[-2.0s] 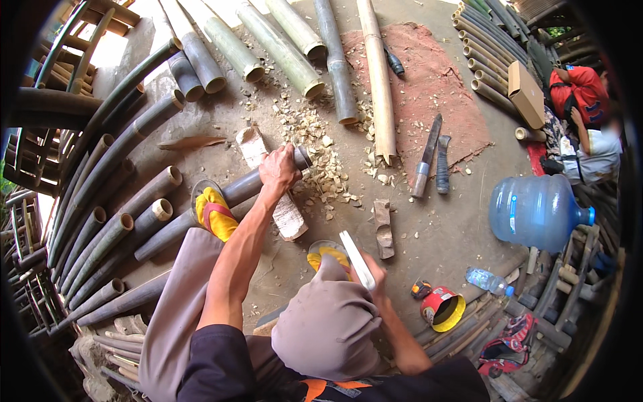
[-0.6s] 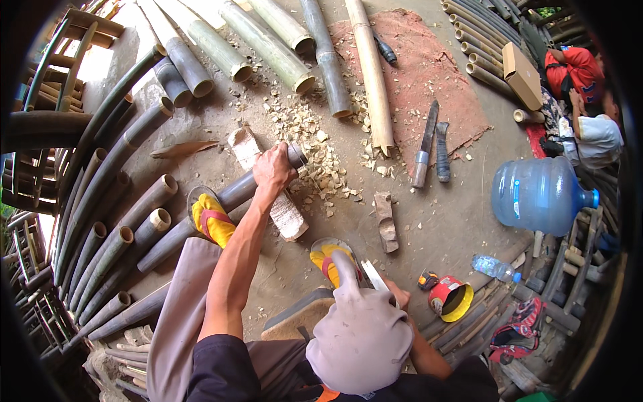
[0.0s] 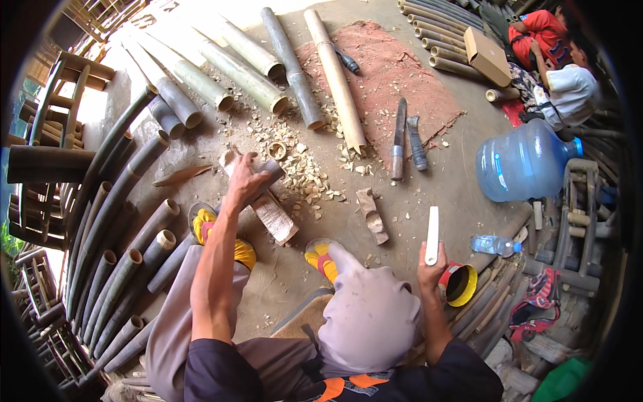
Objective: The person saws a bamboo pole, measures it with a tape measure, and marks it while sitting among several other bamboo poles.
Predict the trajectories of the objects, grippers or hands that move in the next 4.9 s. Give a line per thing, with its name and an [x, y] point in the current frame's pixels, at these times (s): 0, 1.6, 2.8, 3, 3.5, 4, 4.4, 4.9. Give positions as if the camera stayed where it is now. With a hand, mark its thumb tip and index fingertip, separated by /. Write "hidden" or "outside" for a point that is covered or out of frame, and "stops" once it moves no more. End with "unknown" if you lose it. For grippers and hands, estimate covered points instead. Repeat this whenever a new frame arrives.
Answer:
purple-grey bamboo pole: [219, 213] [228, 224] [303, 73] [319, 73] stops
hand saw with flag-patterned handle: [433, 233] [431, 198] stops
small bamboo ring offcut: [276, 151] [273, 32] hidden hidden hidden hidden hidden hidden
thick tan bamboo pole: [337, 80] [337, 80] [337, 80] [342, 78] [337, 91] [202, 224] [205, 236] [201, 230]
long-bladed machete: [399, 139] [399, 139] [399, 139] [399, 139] [399, 139] [399, 139] [411, 131] [262, 176]
left hand: [267, 177]/[255, 155] [201, 236]/[208, 234] [244, 225]/[241, 212] [246, 224]/[244, 213] [247, 214]/[245, 204] [168, 223]/[174, 219] [176, 243]/[181, 243] [218, 241]/[198, 237]
right hand: [418, 244]/[424, 246] [293, 123]/[291, 110] [326, 125]/[339, 115] [350, 124]/[365, 106] [355, 153]/[356, 142] [369, 149]/[376, 134] [402, 156]/[413, 142] [296, 211]/[297, 192]

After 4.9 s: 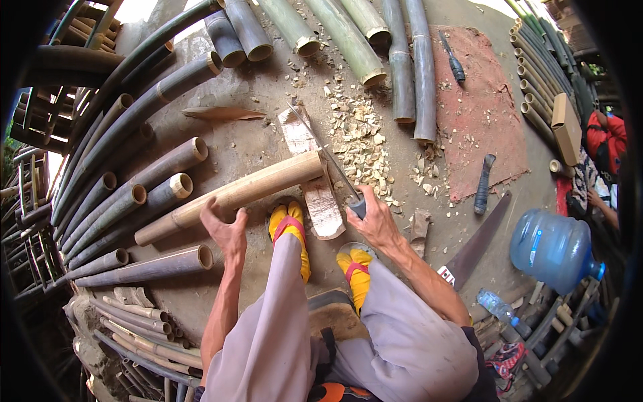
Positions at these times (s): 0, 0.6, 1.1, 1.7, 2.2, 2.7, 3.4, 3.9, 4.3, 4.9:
thick tan bamboo pole: [231, 196] [225, 197] [227, 199] [228, 199] [226, 200] [232, 201] [238, 184] [417, 83] [442, 49] [435, 49]
long-bladed machete: [332, 161] [316, 119] [314, 117] [317, 152] [320, 151] [458, 141] [447, 167] stops
left hand: [244, 207]/[221, 195] [270, 196]/[263, 174] [268, 193]/[262, 173] [267, 186]/[264, 169] [266, 190]/[261, 173] [222, 203]/[229, 204] [307, 210]/[299, 200] [283, 208]/[280, 194] [255, 215]/[252, 208] [204, 229]/[195, 223]
right hand: [350, 209]/[359, 189] [329, 189]/[343, 174] [327, 198]/[342, 180] [329, 195]/[341, 180] [335, 202]/[347, 190] [439, 180]/[461, 169] [390, 243]/[399, 204] [397, 199]/[419, 176] [438, 117]/[453, 118] [420, 127]/[421, 109]

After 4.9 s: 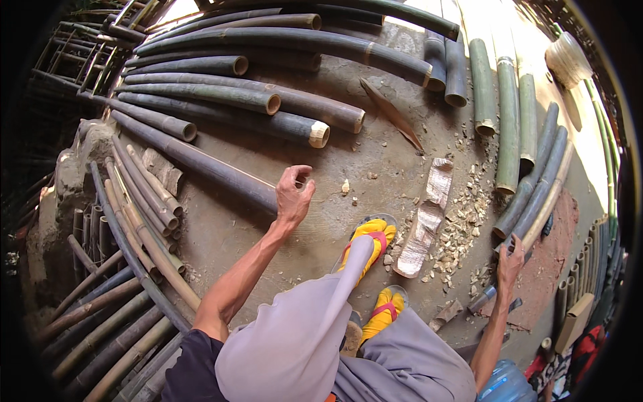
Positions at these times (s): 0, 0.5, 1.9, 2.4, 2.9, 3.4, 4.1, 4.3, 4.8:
long dark grey bamboo pole: [126, 251] [126, 251] [126, 251] [122, 277] [125, 249] [163, 214] [211, 183] [225, 185] [228, 189]
thin tan bamboo stick: hidden hidden hidden hidden [80, 213] [80, 213] [80, 213] [80, 213] [151, 183]
left hand: [311, 183]/[307, 170] [278, 126]/[271, 103] [181, 304]/[167, 313] [185, 320]/[185, 318] [151, 260]/[168, 254] [223, 217]/[227, 221] [307, 219]/[319, 219] [218, 210]/[202, 206] [199, 179]/[202, 183]
right hand: [505, 246]/[515, 235] [486, 249]/[491, 231] [469, 289]/[473, 276] unknown

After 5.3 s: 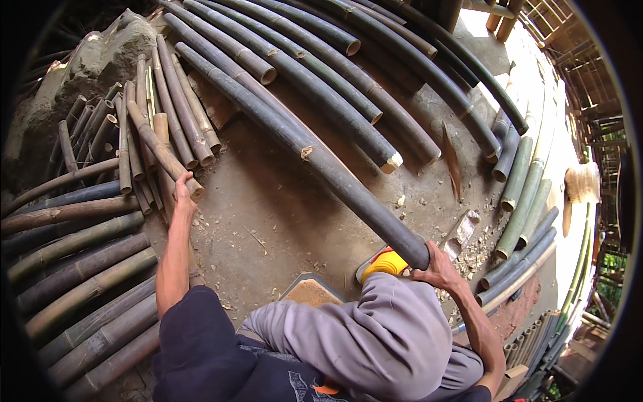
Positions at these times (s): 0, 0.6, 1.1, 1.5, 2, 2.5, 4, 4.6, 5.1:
long dark grey bamboo pole: [309, 154] [365, 196] [455, 273] [480, 293] [470, 307] [467, 304] [464, 302] [464, 301] [471, 304]
long notched wooden block: [459, 237] [459, 237] [459, 237] [459, 237] [431, 259] [437, 262] stops
left hand: [191, 173]/[191, 175] [265, 142]/[280, 109] [366, 200]/[384, 184] [422, 238]/[431, 222] [419, 255]/[426, 244] [414, 248]/[431, 240] [409, 252]/[428, 242] [408, 250]/[426, 239] [413, 245]/[432, 238]
right hand: [414, 274]/[422, 248] [464, 316]/[475, 288] [460, 340]/[474, 334] [414, 291]/[429, 289] [399, 281]/[407, 281] [479, 293]/[494, 282] [486, 276]/[488, 260] [494, 293]/[511, 294] [456, 344]/[465, 343]

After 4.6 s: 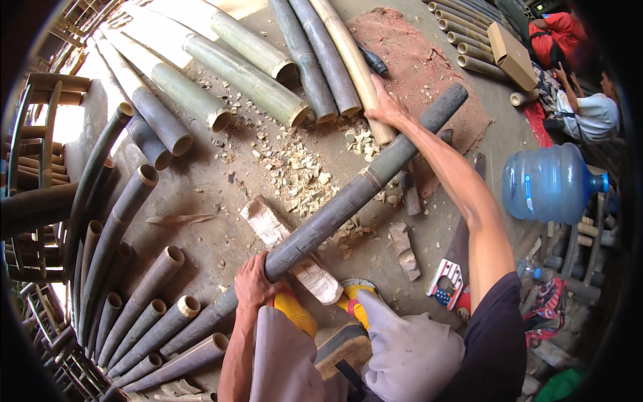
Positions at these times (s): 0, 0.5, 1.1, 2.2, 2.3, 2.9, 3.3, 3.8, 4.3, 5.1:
thick tan bamboo pole: [356, 63] [347, 46] stops
long dark grey bamboo pole: [362, 188] [366, 183] [343, 197] [343, 197] [343, 197] [343, 197] [343, 197] [329, 196] [304, 229] [304, 229]
yellow and black tape measure: hidden hidden hidden hidden hidden hidden [452, 291] [442, 271] [326, 285] [304, 285]
left hand: [278, 282]/[266, 256] [268, 285]/[257, 268] [263, 309]/[249, 297] [254, 311]/[242, 301] [254, 311]/[242, 300] [249, 306]/[238, 295] [246, 307]/[235, 297] [250, 302]/[242, 288] [333, 285]/[328, 270] [307, 279]/[302, 289]
right hand: [367, 110]/[374, 75] [430, 198]/[432, 184] [405, 282]/[414, 265] [392, 333]/[401, 313] [392, 334]/[401, 314] [426, 292]/[435, 269] [427, 289]/[440, 269] [428, 280]/[442, 256] [342, 292]/[327, 257] [414, 169]/[407, 176]

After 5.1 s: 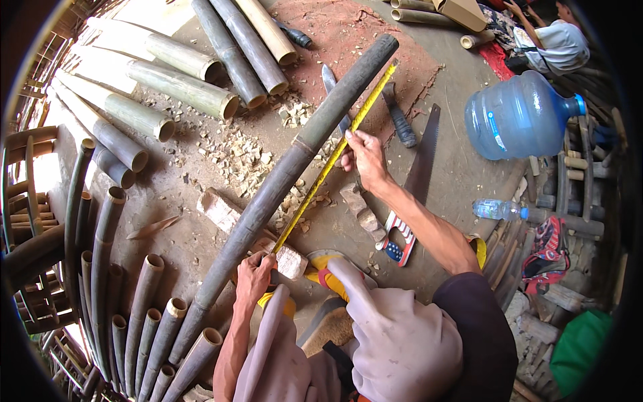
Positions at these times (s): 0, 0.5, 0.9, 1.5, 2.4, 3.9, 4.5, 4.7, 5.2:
yellow and black tape measure: [263, 263] [230, 284] [212, 289] [216, 286] [217, 287] [238, 280] [250, 254] [264, 263] [292, 255]
short curved black-handled knife: [399, 116] [399, 116] [400, 103] [268, 212] [254, 235] [406, 111] [388, 140] stops
left hand: [269, 258]/[269, 269] [238, 274]/[232, 279] [222, 284]/[207, 280] [224, 283]/[207, 280] [225, 282]/[210, 278] [235, 280]/[244, 277] [229, 252]/[233, 248] [188, 311]/[189, 310] [180, 361]/[179, 360]
right hand: [351, 126]/[346, 135] [372, 88]/[371, 94] [405, 118]/[411, 98] [287, 213]/[287, 206] [268, 232]/[268, 220] [399, 114]/[404, 94] [255, 268]/[238, 244] [279, 262]/[256, 252] [290, 275]/[258, 271]

